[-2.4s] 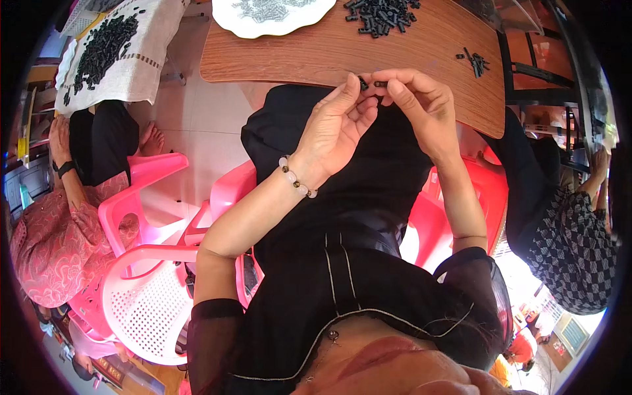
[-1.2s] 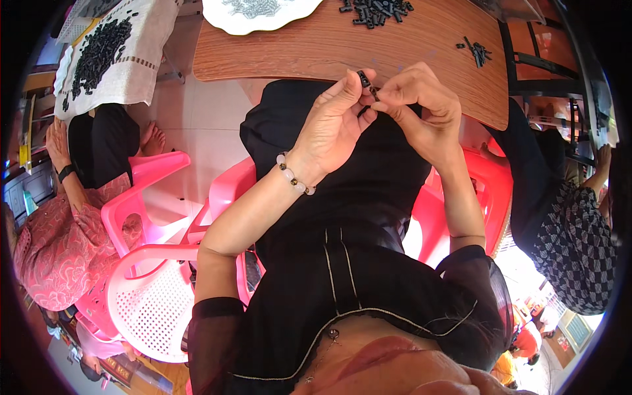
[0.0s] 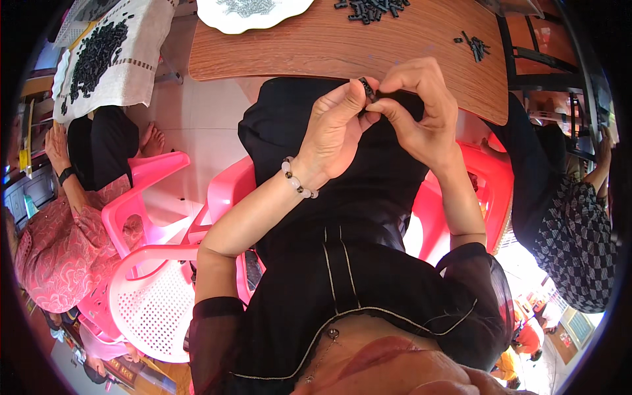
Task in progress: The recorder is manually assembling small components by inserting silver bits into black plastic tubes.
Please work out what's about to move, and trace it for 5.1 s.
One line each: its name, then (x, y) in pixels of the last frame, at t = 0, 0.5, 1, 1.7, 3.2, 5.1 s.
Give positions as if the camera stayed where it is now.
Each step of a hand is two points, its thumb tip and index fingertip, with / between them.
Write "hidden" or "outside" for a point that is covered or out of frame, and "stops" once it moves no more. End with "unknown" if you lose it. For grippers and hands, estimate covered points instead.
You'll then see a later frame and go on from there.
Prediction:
black plastic tube: (366, 88) (374, 94) (376, 100) (367, 87) (360, 80) hidden
left hand: (353, 83)/(372, 88) (357, 88)/(377, 90) (360, 95)/(379, 98) (352, 83)/(373, 87) (345, 75)/(364, 77) (342, 73)/(356, 77)
right hand: (381, 101)/(385, 90) (384, 111)/(372, 80) (384, 113)/(373, 89) (373, 107)/(367, 73) (372, 100)/(385, 81) outside

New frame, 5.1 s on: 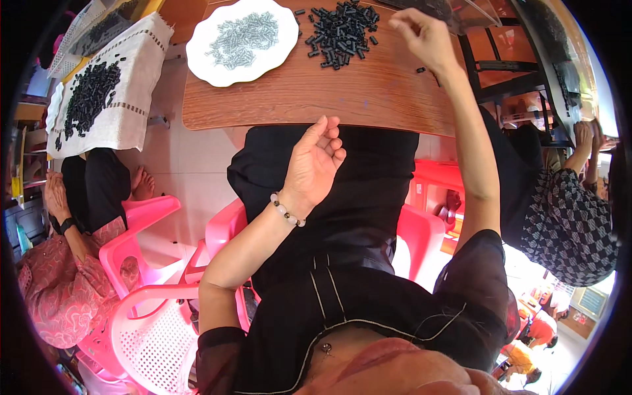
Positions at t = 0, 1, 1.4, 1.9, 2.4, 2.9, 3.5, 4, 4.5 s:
black plastic tube: hidden hidden (366, 49) (324, 108) (325, 118) (337, 123) (329, 123) stops
left hand: (320, 120)/(332, 122) (324, 122)/(334, 125) (321, 116)/(337, 115) (308, 110)/(326, 99) (311, 115)/(327, 112) (330, 131)/(341, 133) (311, 116)/(330, 115) (316, 121)/(334, 123) (317, 120)/(335, 120)
right hand: (394, 23)/(397, 18) (369, 54)/(370, 45) (372, 54)/(375, 47) (333, 120)/(339, 108) (333, 124)/(331, 101) (335, 134)/(335, 121) (335, 137)/(327, 113) (335, 140)/(329, 115) (338, 138)/(333, 113)

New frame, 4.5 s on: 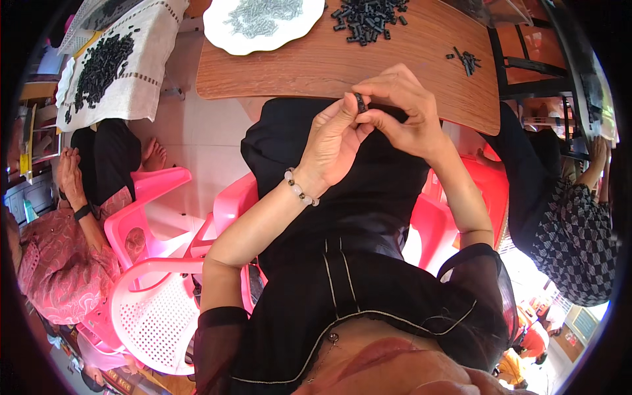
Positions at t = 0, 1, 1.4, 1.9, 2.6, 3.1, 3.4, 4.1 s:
black plastic tube: hidden hidden hidden (387, 13) (353, 72) (338, 80) (348, 87) (344, 84)
right hand: (364, 117)/(362, 90) outside outside (393, 16)/(392, 7) (363, 78)/(360, 66) (349, 83)/(349, 70) (328, 16)/(325, 8) (285, 15)/(291, 17)

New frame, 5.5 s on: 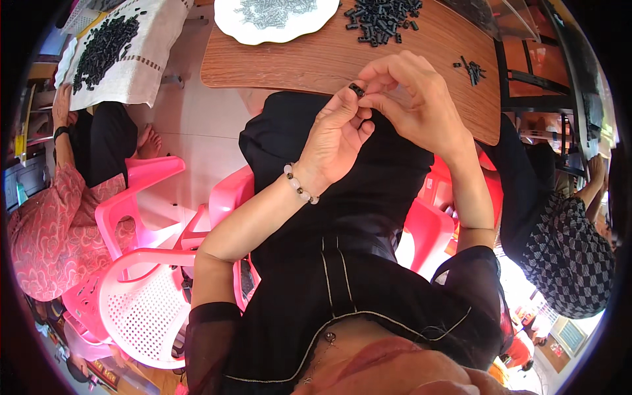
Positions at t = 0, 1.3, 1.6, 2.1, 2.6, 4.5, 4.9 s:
black plastic tube: (357, 90) (368, 97) (363, 97) (363, 99) (360, 95) (361, 99) (363, 102)
left hand: (349, 91)/(358, 88) (356, 93)/(370, 97) (353, 92)/(369, 99) (352, 94)/(368, 101) (349, 91)/(367, 93) (350, 98)/(366, 98) (355, 101)/(369, 101)
right hand: (375, 100)/(374, 80) (415, 35)/(413, 28) (432, 15)/(430, 9) (418, 14)/(419, 12) (404, 48)/(399, 46) (368, 111)/(376, 108) (370, 113)/(365, 84)

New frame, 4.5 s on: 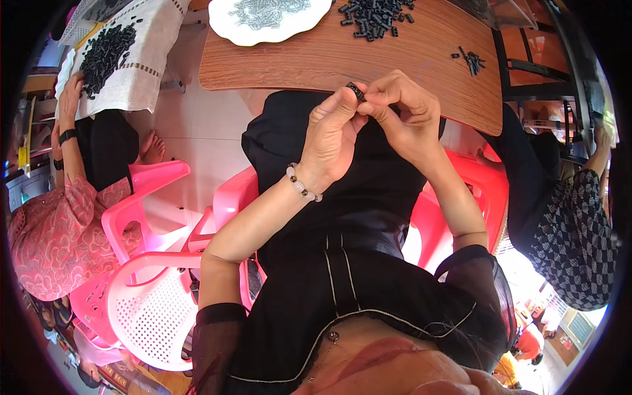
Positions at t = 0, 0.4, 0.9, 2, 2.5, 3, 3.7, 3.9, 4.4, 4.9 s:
black plastic tube: (410, 18) (410, 18) (410, 18) (410, 18) (410, 18) (410, 18) (408, 19) (399, 35) (373, 88) (380, 101)
left hand: (344, 92)/(360, 90) (349, 94)/(363, 93) (354, 100)/(370, 99) (348, 86)/(367, 79) (351, 90)/(369, 87) (350, 93)/(367, 90) (350, 91)/(366, 88) (349, 88)/(367, 87) (351, 80)/(372, 93) (372, 97)/(384, 92)
right hand: (364, 103)/(371, 100) (365, 105)/(357, 76) (365, 112)/(357, 92) (367, 99)/(376, 90) outside outside (413, 22)/(408, 10) (406, 35)/(397, 20) (385, 86)/(365, 64) (390, 53)/(378, 41)

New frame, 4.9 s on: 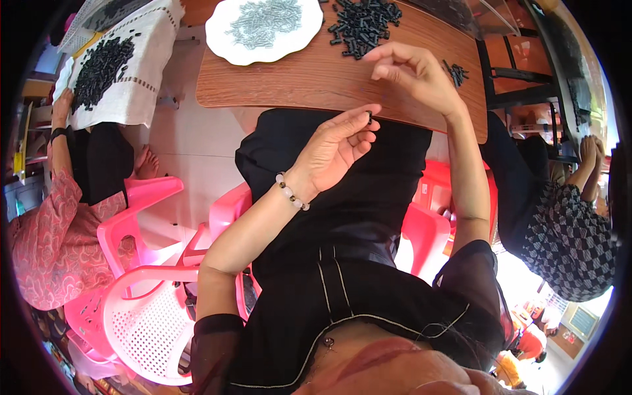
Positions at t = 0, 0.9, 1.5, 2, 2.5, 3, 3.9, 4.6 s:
black plastic tube: (369, 118) hidden hidden hidden (250, 15) hidden hidden (289, 42)
small silver spring: hidden (284, 21) (287, 12) (289, 10) (285, 4) (277, 5) (270, 6) (298, 27)
left hand: (361, 114)/(373, 109) (358, 112)/(370, 107) (354, 109)/(363, 108) (347, 102)/(355, 92) (275, 10)/(270, 9) (268, 3)/(267, 11) (263, 2)/(263, 12) (286, 26)/(300, 34)
right hand: (378, 72)/(366, 61) (295, 18)/(292, 17) (289, 8)/(294, 9) (289, 9)/(297, 13) (291, 4)/(291, 14) (282, 7)/(283, 8) (275, 8)/(281, 8) (309, 28)/(314, 24)

